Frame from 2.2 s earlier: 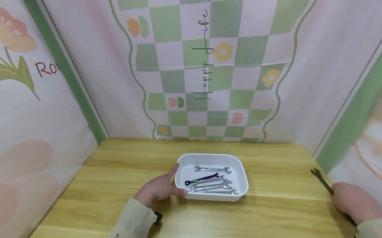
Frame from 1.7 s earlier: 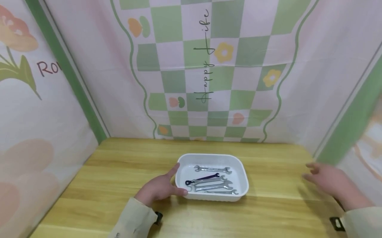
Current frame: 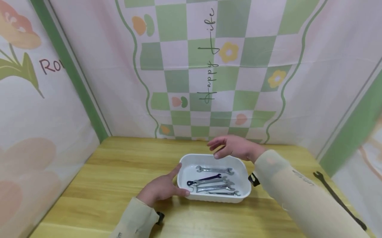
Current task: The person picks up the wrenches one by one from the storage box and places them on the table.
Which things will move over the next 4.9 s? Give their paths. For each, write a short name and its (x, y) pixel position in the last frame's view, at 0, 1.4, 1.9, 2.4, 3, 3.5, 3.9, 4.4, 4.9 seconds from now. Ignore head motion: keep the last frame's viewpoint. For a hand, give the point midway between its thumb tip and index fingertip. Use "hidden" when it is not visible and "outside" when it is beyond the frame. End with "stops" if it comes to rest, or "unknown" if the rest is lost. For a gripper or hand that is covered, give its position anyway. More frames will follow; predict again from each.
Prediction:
silver open-end wrench: (215, 171) (215, 171) (212, 171) (208, 171) (206, 171) stops
right hand: (219, 151) (211, 169) (211, 171) (210, 172) (210, 172) (209, 171) (208, 172) stops

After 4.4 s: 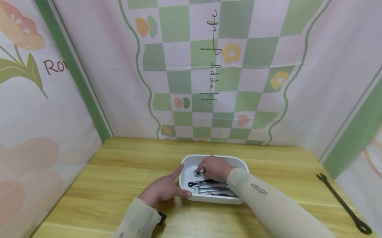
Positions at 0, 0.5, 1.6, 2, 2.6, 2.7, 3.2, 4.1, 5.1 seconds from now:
silver open-end wrench: (207, 174) (207, 174) (209, 165) (218, 161) (244, 153) (249, 152) (270, 165) (271, 190) (270, 187)
right hand: (209, 174) (209, 174) (209, 166) (214, 157) (240, 146) (246, 146) (266, 155) (268, 178) (276, 187)

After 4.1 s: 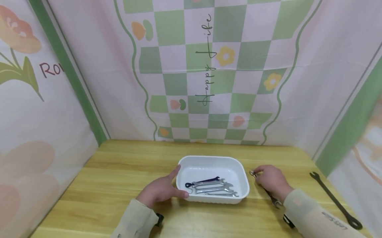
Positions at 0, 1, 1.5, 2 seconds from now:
silver open-end wrench: (266, 189) (265, 186) (285, 190) (299, 193)
right hand: (263, 177) (270, 186) (287, 188) (301, 189)

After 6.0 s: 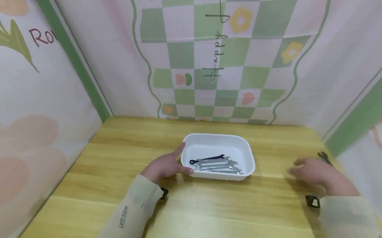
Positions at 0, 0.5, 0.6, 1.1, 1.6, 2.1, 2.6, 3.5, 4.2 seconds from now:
right hand: (298, 167) (299, 125) (294, 121) (251, 120) (227, 119) (217, 148) (216, 157) (216, 162) (215, 161)

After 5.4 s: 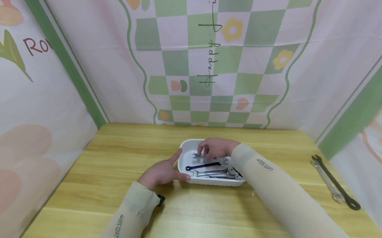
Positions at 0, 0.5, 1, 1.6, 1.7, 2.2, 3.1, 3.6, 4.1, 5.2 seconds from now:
silver open-end wrench: (210, 158) (212, 154) (216, 142) (232, 130) (236, 129) (255, 132) (291, 164) (296, 180) (295, 183) hidden
right hand: (210, 158) (212, 150) (215, 136) (235, 122) (238, 121) (256, 123) (290, 153) (297, 169) (297, 173) unknown

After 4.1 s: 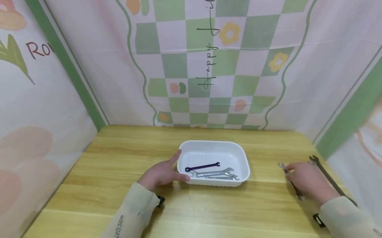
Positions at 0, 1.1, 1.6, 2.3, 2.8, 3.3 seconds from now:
silver open-end wrench: (291, 180) hidden hidden (315, 176) stops

